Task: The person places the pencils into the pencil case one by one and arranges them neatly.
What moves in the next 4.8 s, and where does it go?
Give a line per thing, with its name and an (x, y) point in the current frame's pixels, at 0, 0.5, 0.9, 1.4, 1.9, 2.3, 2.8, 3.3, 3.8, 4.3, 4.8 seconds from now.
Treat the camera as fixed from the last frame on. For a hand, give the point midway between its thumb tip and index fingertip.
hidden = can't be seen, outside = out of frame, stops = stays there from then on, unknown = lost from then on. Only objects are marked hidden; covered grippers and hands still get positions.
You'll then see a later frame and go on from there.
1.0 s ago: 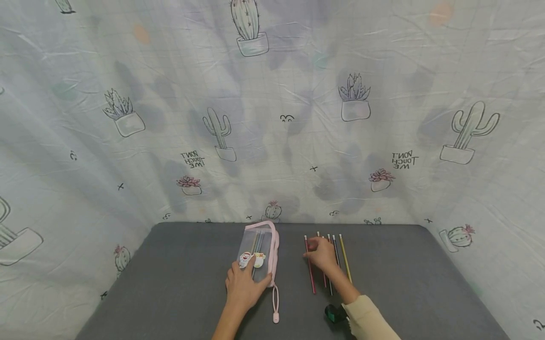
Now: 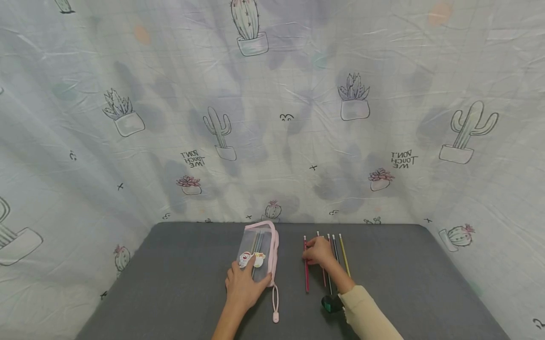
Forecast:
red striped pencil: (307, 264) (303, 264) (302, 262) (300, 260) (293, 259) (286, 257) (280, 253) (277, 252) (271, 253) (266, 255) hidden
right hand: (304, 254) (302, 253) (301, 250) (297, 247) (290, 246) (283, 244) (279, 240) (277, 240) (272, 243) (271, 243) (278, 243)

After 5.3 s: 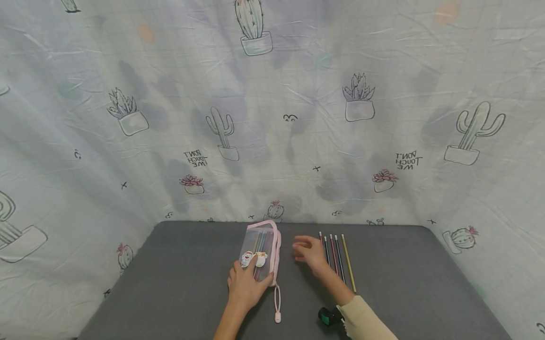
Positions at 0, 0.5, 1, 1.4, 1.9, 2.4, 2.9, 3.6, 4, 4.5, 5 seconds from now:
red striped pencil: (324, 260) (324, 260) (324, 260) (320, 261) (315, 261) (313, 261) (312, 261) (309, 259) (306, 257) (301, 257) (293, 257)
right hand: (293, 244) (310, 244) (316, 244) (314, 246) (310, 252) (309, 254) (310, 252) (307, 250) (304, 247) (298, 246) (291, 245)

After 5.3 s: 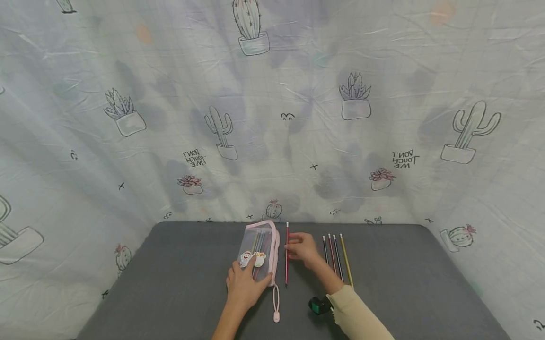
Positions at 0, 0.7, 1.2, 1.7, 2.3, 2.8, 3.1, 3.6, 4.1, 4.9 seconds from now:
red striped pencil: (287, 255) (279, 250) (273, 250) (268, 249) (264, 253) hidden hidden hidden hidden hidden
right hand: (285, 243) (279, 239) (274, 242) (269, 242) (266, 243) (271, 243) (279, 243) (294, 243) (308, 244) (321, 246)

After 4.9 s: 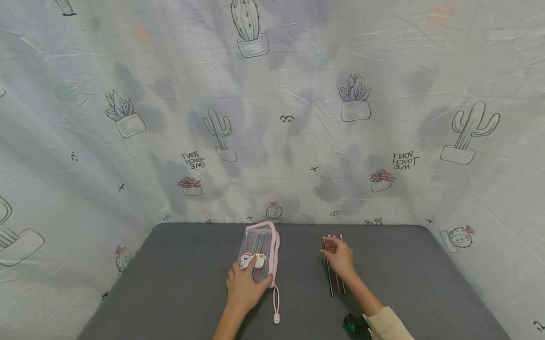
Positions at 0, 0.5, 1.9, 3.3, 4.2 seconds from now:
dark blue striped pencil: (328, 267) (324, 267) (317, 267) (300, 263) (284, 257)
right hand: (321, 247) (318, 252) (313, 253) (299, 249) (282, 244)

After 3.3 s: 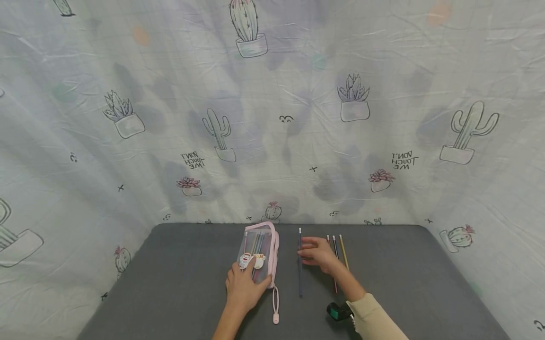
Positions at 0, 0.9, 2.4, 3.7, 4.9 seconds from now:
dark blue striped pencil: (300, 263) (283, 257) (268, 252) hidden hidden
right hand: (298, 249) (281, 244) (269, 243) (278, 241) (316, 242)

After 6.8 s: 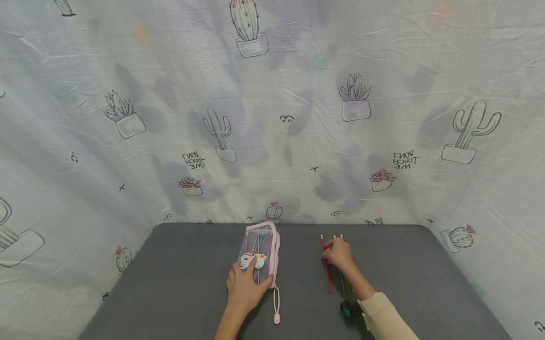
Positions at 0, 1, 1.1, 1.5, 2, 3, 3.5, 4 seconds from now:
red striped pencil: (325, 263) (321, 259) (320, 260) (317, 262) (306, 261) (286, 257) (280, 253) (274, 251)
right hand: (323, 254) (320, 248) (319, 248) (315, 249) (303, 249) (283, 244) (280, 240) (276, 241)

